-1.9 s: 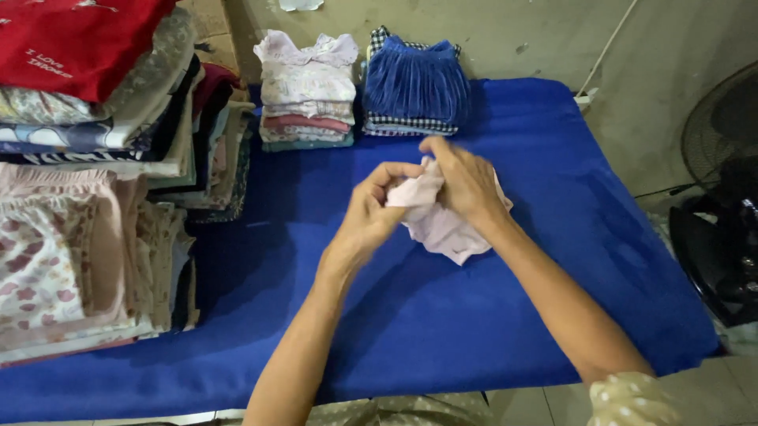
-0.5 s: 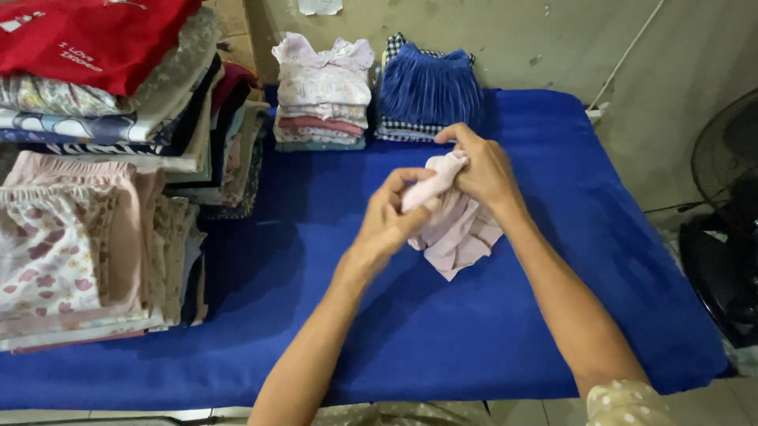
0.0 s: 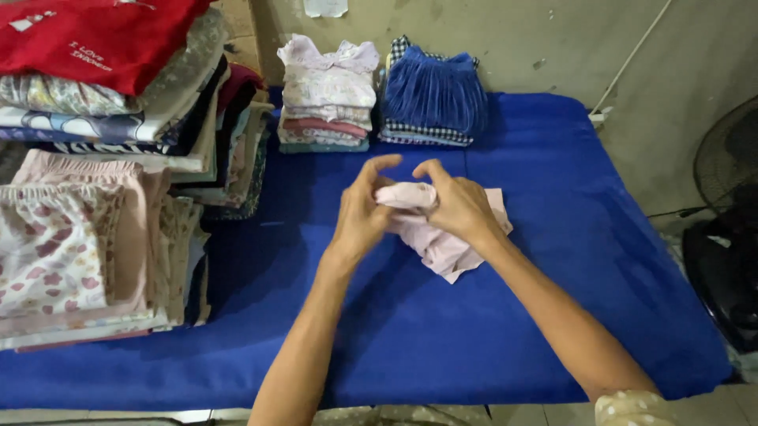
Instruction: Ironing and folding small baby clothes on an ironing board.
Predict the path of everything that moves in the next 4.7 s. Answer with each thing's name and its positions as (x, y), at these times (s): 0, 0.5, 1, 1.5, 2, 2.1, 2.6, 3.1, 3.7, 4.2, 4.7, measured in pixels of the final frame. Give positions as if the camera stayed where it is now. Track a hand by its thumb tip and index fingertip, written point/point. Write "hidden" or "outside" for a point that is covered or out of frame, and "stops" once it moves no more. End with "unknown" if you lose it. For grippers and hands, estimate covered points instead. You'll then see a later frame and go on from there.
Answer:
pale pink long-sleeved baby shirt: (441, 231) (432, 226) (440, 223) (435, 221) (439, 221) (437, 221) (462, 221) (420, 195) (396, 141) (388, 203) (391, 200)
left hand: (395, 200)/(399, 160) (387, 196)/(387, 173) (422, 212)/(409, 177) (401, 202)/(412, 168) (406, 190)/(381, 135) (408, 188)/(390, 136) (433, 199)/(438, 184) (348, 154)/(354, 145) (348, 124)/(348, 122) (409, 247)/(420, 240) (429, 259)/(444, 240)
right hand: (427, 214)/(416, 176) (406, 204)/(403, 176) (440, 193)/(418, 156) (433, 180)/(424, 161) (483, 148)/(459, 169) (446, 181)/(440, 181) (535, 143)/(530, 146) (707, 136)/(720, 134) (660, 138)/(673, 124) (554, 238)/(565, 240) (546, 232)/(559, 233)

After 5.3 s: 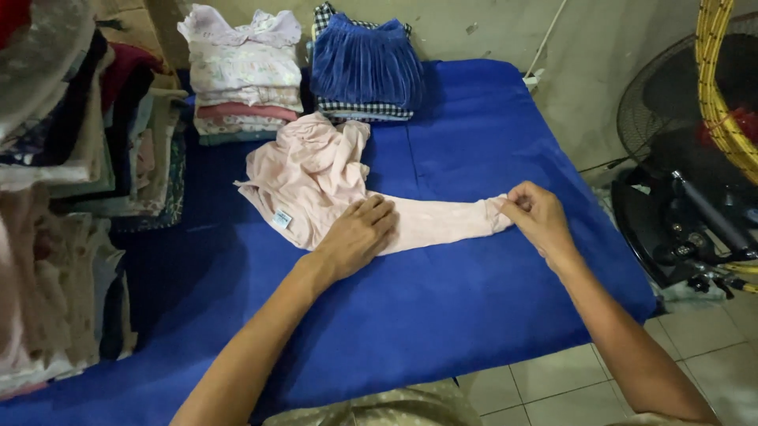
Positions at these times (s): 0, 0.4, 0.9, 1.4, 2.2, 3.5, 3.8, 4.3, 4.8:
black steam iron with yellow hose: (681, 225) (681, 225) (681, 225) (681, 225) (681, 225) (680, 215) (660, 219) (488, 215) (420, 210)
left hand: (392, 237)/(396, 222) (392, 244)/(399, 216) (394, 245)/(399, 216) (394, 244)/(398, 216) (466, 237)/(483, 219) (523, 258)/(536, 232) (440, 228)/(450, 202) (398, 251)/(391, 207) (313, 255)/(320, 219)
right hand: (500, 205)/(509, 203) (506, 207)/(513, 210) (504, 201)/(516, 192) (495, 210)/(498, 197) (511, 205)/(509, 199) (675, 180)/(700, 182) (658, 184)/(670, 171) (474, 195)/(481, 182) (400, 192)/(411, 178)

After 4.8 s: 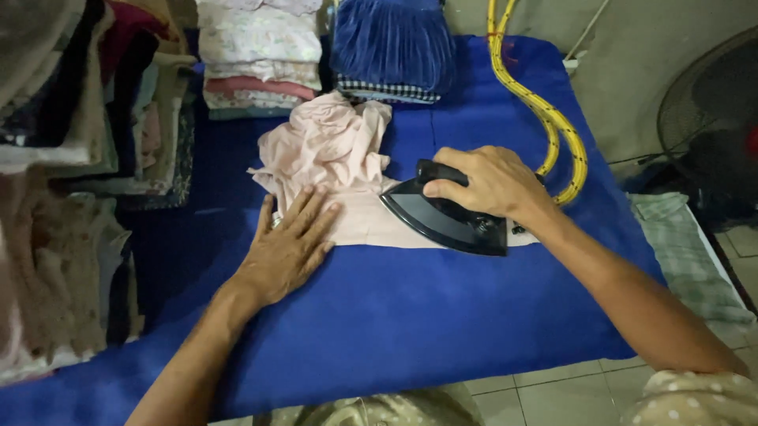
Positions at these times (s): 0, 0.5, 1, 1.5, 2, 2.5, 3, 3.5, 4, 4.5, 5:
pale pink long-sleeved baby shirt: (341, 178) (336, 180) (351, 186) (352, 180) (388, 233) (314, 277) (307, 276) (296, 286) (298, 289) (307, 280) (336, 346)
black steam iron with yellow hose: (450, 213) (414, 245) (550, 219) (567, 182) (593, 185) (593, 185) (544, 203) (376, 234) (416, 247) (541, 224) (603, 227)
left hand: (328, 245)/(338, 207) (313, 249)/(312, 221) (313, 249)/(323, 232) (319, 231)/(314, 225) (266, 260)/(280, 224) (276, 199)/(272, 199) (264, 207)/(261, 202) (247, 202)/(250, 203) (249, 202)/(249, 201) (252, 206)/(249, 210) (282, 194)/(295, 126)
right hand: (427, 189)/(439, 172) (396, 237)/(383, 203) (547, 179)/(564, 178) (571, 156)/(583, 147) (603, 233)/(594, 232) (530, 169)/(531, 161) (559, 175)/(564, 154) (352, 200)/(384, 185) (379, 202)/(415, 195) (544, 180)/(568, 183) (494, 250)/(482, 239)

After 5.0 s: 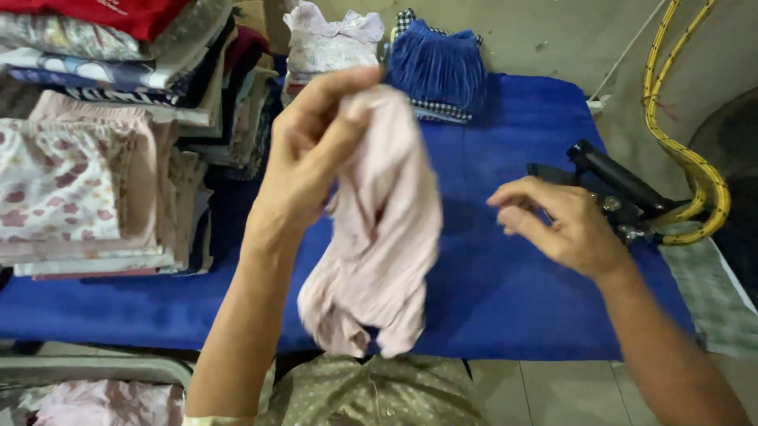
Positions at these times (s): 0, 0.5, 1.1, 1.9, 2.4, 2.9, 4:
pale pink long-sleeved baby shirt: (379, 231) (300, 256) (310, 256) (334, 240) (330, 245) (330, 249) (365, 107)
black steam iron with yellow hose: (592, 195) (588, 207) (591, 206) (531, 225) (477, 198) (518, 242) (591, 218)
left hand: (363, 112)/(374, 77) (216, 189)/(217, 195) (253, 235)/(262, 207) (272, 220)/(281, 196) (269, 222)/(279, 195) (274, 227)/(286, 199) (315, 37)/outside
right hand: (504, 214)/(495, 207) (583, 157)/(599, 142) (452, 176)/(455, 174) (536, 195)/(535, 193) (462, 148)/(483, 149) (499, 199)/(520, 193) (420, 170)/(420, 160)

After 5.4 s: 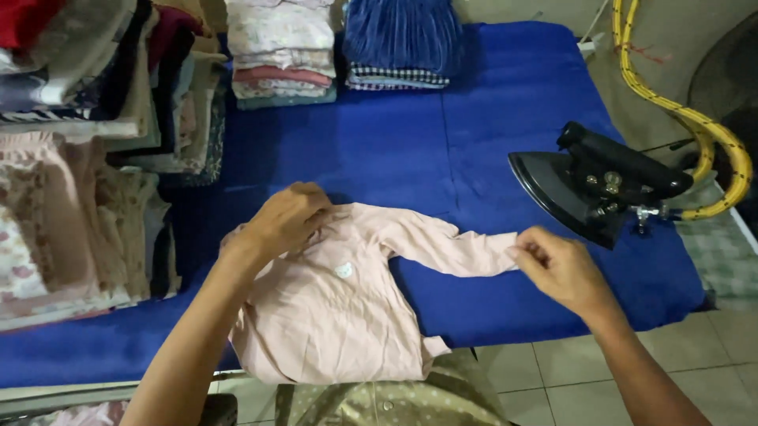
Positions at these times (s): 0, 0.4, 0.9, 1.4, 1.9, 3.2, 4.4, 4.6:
pale pink long-sleeved baby shirt: (343, 290) (342, 281) (342, 281) (329, 287) stops
black steam iron with yellow hose: (590, 187) (590, 187) (590, 187) (590, 187) (590, 187) (590, 187) (547, 197) (496, 210)
left hand: (324, 214)/(329, 212) (317, 204)/(324, 196) (310, 205)/(318, 196) (266, 222)/(274, 208) (382, 230)/(393, 218) (403, 245)/(414, 227) (415, 220)/(430, 188) (315, 222)/(311, 208)
right hand: (513, 254)/(523, 257) (577, 211)/(588, 216) (572, 202)/(580, 209) (482, 176)/(486, 171) (470, 174)/(469, 164) (497, 192)/(489, 187) (550, 160)/(551, 155) (470, 185)/(487, 173)

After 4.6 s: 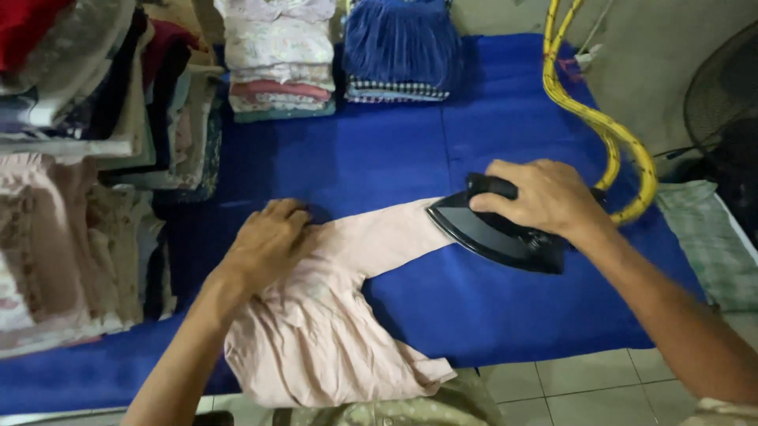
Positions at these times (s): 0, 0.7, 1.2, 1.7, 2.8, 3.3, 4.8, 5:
pale pink long-sleeved baby shirt: (326, 302) (321, 318) (315, 319) (326, 305) (286, 95) (322, 189) (307, 188) (297, 189)
black steam iron with yellow hose: (500, 227) (358, 250) (386, 268) (550, 202) (583, 172) (583, 172) (431, 230) (377, 229)
left hand: (314, 238)/(310, 223) (257, 230)/(254, 228) (260, 262)/(257, 252) (257, 262)/(259, 258) unknown
right hand: (473, 201)/(490, 188) (324, 227)/(353, 210) (345, 251)/(366, 229) (539, 149)/(563, 156) outside (545, 215)/(528, 210) (407, 203)/(429, 189) (350, 203)/(375, 188)

